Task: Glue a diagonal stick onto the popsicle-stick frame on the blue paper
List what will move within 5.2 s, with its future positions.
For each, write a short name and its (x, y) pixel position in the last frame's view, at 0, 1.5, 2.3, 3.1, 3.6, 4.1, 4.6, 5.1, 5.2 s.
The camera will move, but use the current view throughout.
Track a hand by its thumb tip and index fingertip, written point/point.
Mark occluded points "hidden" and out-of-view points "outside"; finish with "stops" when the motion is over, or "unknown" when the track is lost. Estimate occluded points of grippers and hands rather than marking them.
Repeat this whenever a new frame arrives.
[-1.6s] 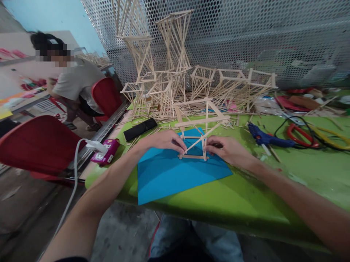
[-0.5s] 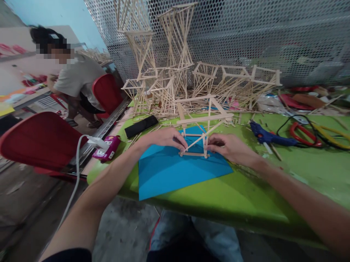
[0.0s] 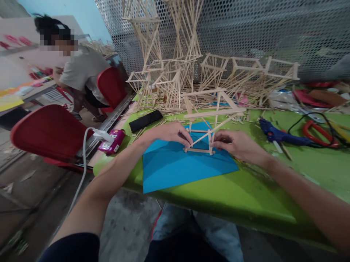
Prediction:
left hand: (191, 147)/(191, 148) (191, 147)/(193, 147) (186, 139)/(184, 138) (190, 136)/(190, 133) (185, 143)/(186, 143) (188, 146)/(189, 147) (190, 147)/(193, 147) stops
right hand: (210, 144)/(212, 145) (209, 144)/(211, 144) (220, 135)/(222, 139) (217, 133)/(214, 132) (218, 143)/(213, 141) (211, 147)/(210, 146) (210, 148)/(211, 150) stops

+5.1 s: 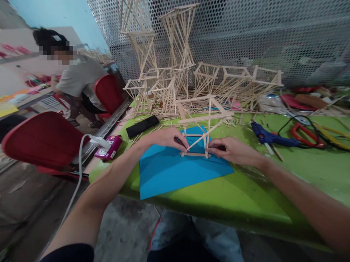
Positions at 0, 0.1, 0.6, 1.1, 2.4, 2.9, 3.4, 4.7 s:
black smartphone: (142, 126) (142, 126) (142, 126) (142, 126) (146, 124) (146, 118) (146, 109) (159, 120)
left hand: (187, 152)/(189, 152) (186, 151)/(188, 152) (186, 151)/(188, 153) (186, 151)/(188, 150) (151, 131)/(146, 123) unknown

